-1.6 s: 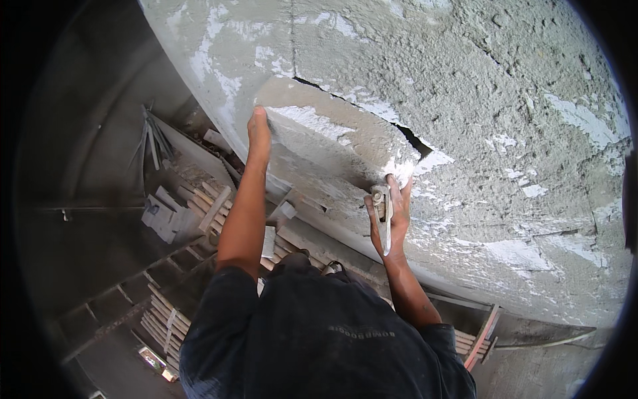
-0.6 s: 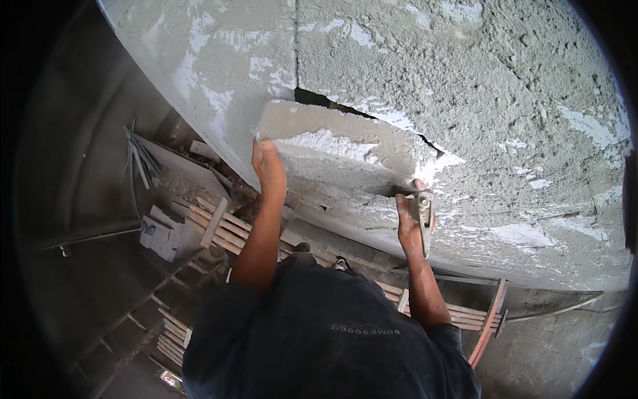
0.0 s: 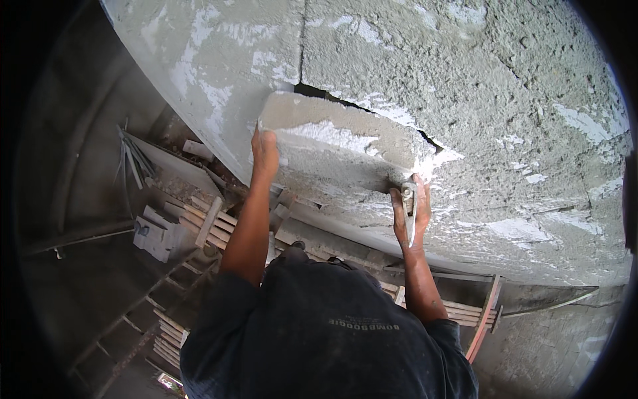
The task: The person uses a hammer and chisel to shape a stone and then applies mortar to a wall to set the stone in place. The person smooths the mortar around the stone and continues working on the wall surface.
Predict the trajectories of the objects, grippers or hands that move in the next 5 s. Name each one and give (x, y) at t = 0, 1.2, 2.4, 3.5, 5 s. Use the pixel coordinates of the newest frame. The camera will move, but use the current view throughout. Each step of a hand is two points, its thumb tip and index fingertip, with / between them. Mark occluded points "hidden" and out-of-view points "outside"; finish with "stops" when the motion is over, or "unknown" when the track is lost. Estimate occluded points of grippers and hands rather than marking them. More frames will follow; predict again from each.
grey and white concrete block: (344, 145) (333, 163) (326, 168) (334, 183) (304, 156)
wooden-handled hatchet hammer: (409, 202) (402, 191) (416, 229) (444, 223) (380, 217)
left hand: (266, 129)/(270, 113) (274, 178)/(259, 148) (315, 196)/(278, 132) (329, 221)/(322, 148) (292, 184)/(265, 117)
right hand: (396, 194)/(416, 178) (386, 190)/(406, 167) (402, 239)/(407, 224) (405, 227)/(405, 217) (369, 232)/(372, 236)

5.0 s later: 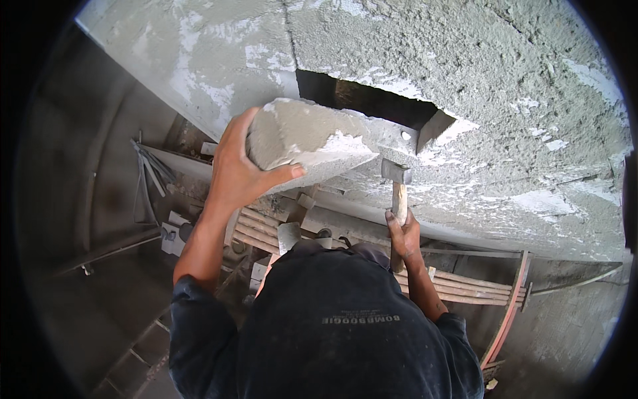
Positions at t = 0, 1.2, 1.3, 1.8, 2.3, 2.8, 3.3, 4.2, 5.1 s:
grey and white concrete block: (307, 143) (348, 173) (347, 175) (345, 182) (341, 181) (327, 176) (331, 175) (312, 161) (317, 155)
wooden-handled hatchet hammer: (399, 198) (449, 181) (471, 188) (495, 207) (414, 164) (457, 202) (400, 155) (438, 167) (398, 154)
left hand: (299, 173)/(262, 110) (348, 208)/(327, 142) (347, 210)/(326, 145) (343, 217)/(325, 153) (334, 216)/(316, 153) (331, 211)/(304, 146) (333, 209)/(303, 143) (316, 203)/(276, 137) (319, 198)/(280, 131)
right hand: (389, 215)/(393, 219) (435, 211)/(433, 202) (447, 214)/(444, 201) (452, 217)/(448, 200) (402, 187)/(407, 185) (402, 198)/(412, 186) (391, 178)/(401, 172) (417, 190)/(415, 193) (396, 178)/(408, 177)

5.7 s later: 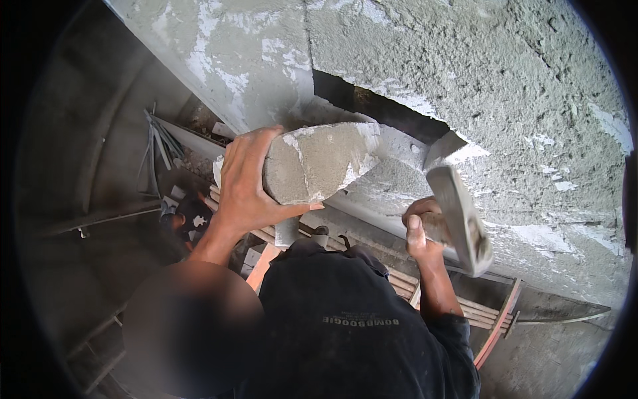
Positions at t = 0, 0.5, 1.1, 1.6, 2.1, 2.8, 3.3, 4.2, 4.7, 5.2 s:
grey and white concrete block: (312, 162) (317, 163) (313, 155) (309, 159) (314, 151) (315, 149) (315, 152) (306, 157) stops
wooden-handled hatchet hammer: (449, 223) (413, 166) (433, 225) (429, 197) (416, 204) (412, 200) (421, 180) (499, 216) (400, 165) (518, 222)
left hand: (311, 200)/(280, 128) (312, 196)/(283, 123) (308, 192)/(278, 118) (306, 199)/(276, 127) (310, 188)/(281, 114) (307, 189)/(281, 113) (304, 193)/(278, 119) (306, 193)/(280, 122) (310, 197)/(285, 125) (310, 191)/(282, 118)
right hand: (403, 212)/(408, 206) (403, 188)/(412, 188) (402, 224)/(408, 221) (404, 215)/(408, 218) (399, 207)/(406, 209) (396, 207)/(404, 207) (404, 199)/(411, 205) (437, 214)/(427, 205) (394, 186)/(405, 188) (453, 216)/(440, 206)

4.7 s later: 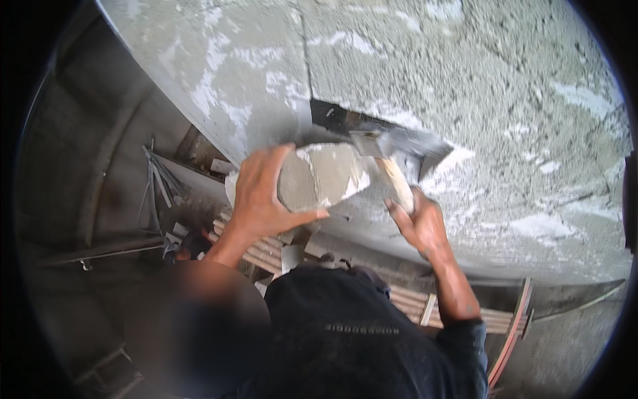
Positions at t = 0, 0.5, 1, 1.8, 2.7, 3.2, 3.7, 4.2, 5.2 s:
grey and white concrete block: (314, 177) (314, 172) (313, 163) (312, 165) (312, 164) (315, 165) (314, 161) stops
wooden-handled hatchet hammer: (395, 178) (504, 200) (392, 183) (425, 181) (395, 179) (400, 174) (511, 198) (384, 172) (460, 218)
left hand: (318, 212)/(292, 148) (317, 207)/(289, 142) (319, 198)/(288, 134) (316, 201)/(284, 137) (320, 198)/(289, 134) (323, 196)/(290, 131) (318, 194)/(283, 132) (321, 190)/(284, 129) (311, 188)/(275, 130)
right hand: (392, 197)/(402, 198) (445, 206)/(433, 203) (387, 213)/(397, 217) (407, 206)/(414, 211) (387, 200)/(399, 197) (396, 200)/(405, 204) (442, 210)/(430, 205) (381, 200)/(394, 198) (404, 228)/(407, 218)

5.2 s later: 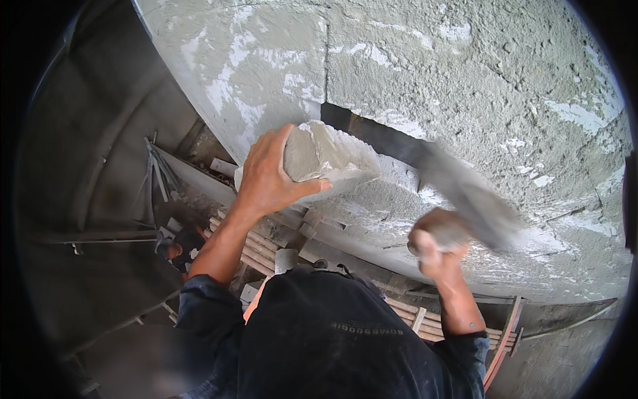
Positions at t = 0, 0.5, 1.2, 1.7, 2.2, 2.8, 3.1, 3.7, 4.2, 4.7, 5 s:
grey and white concrete block: (324, 158) (324, 159) (326, 157) (321, 165) (282, 246) (269, 261) (276, 256) (302, 230) (343, 185) (372, 154) (370, 153)
wooden-handled hatchet hammer: (459, 221) (406, 197) (396, 196) (394, 199) (405, 197) (352, 183) (390, 193) (411, 230) (444, 215) (463, 205) (459, 208)
left hand: (320, 185)/(291, 127) (322, 185)/(293, 124) (323, 185)/(296, 123) (313, 193)/(284, 136) (277, 263)/(253, 224) (269, 282)/(242, 253) (279, 275)/(252, 245) (286, 262)/(256, 212) (289, 202)/(274, 138) (310, 156)/(311, 117) (320, 158)/(306, 116)
right hand: (406, 227)/(409, 219) (406, 218)/(416, 218) (396, 224)/(409, 219) (384, 220)/(397, 224) (402, 222)/(415, 205) (347, 193)/(352, 196) (380, 205)/(386, 206) (390, 237)/(398, 233) (427, 207)/(429, 200) (443, 193)/(452, 189) (441, 192)/(453, 190)

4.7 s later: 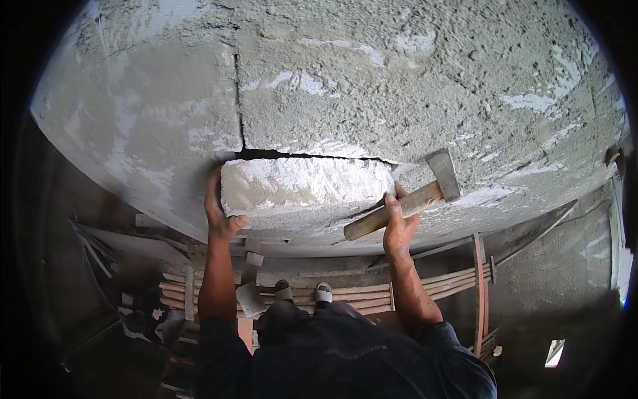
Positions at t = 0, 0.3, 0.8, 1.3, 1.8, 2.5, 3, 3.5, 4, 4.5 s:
grey and white concrete block: (307, 187) (305, 185) (299, 181) (306, 182) (305, 180) (304, 172) (300, 177) (299, 177) (302, 174) hidden
wooden-handled hatchet hammer: (414, 201) (411, 204) (411, 199) (412, 197) (394, 194) (394, 186) (359, 250) (293, 263) (283, 226) (284, 234)
left hand: (246, 218)/(226, 166) (257, 215)/(221, 168) (240, 203)/(217, 167) (247, 179)/(221, 161) (241, 194)/(217, 176) (232, 191)/(219, 187) (312, 172)/(240, 181) (348, 180)/(280, 175) (348, 184)/(281, 176) unknown
right hand: (392, 198)/(396, 187) (389, 197)/(396, 186) (387, 195)/(398, 187) (389, 193)/(402, 184) (374, 193)/(383, 189) (379, 194)/(386, 184) (356, 263)/(356, 246) (316, 272)/(312, 256) (302, 247)/(301, 234) (306, 255)/(302, 236)

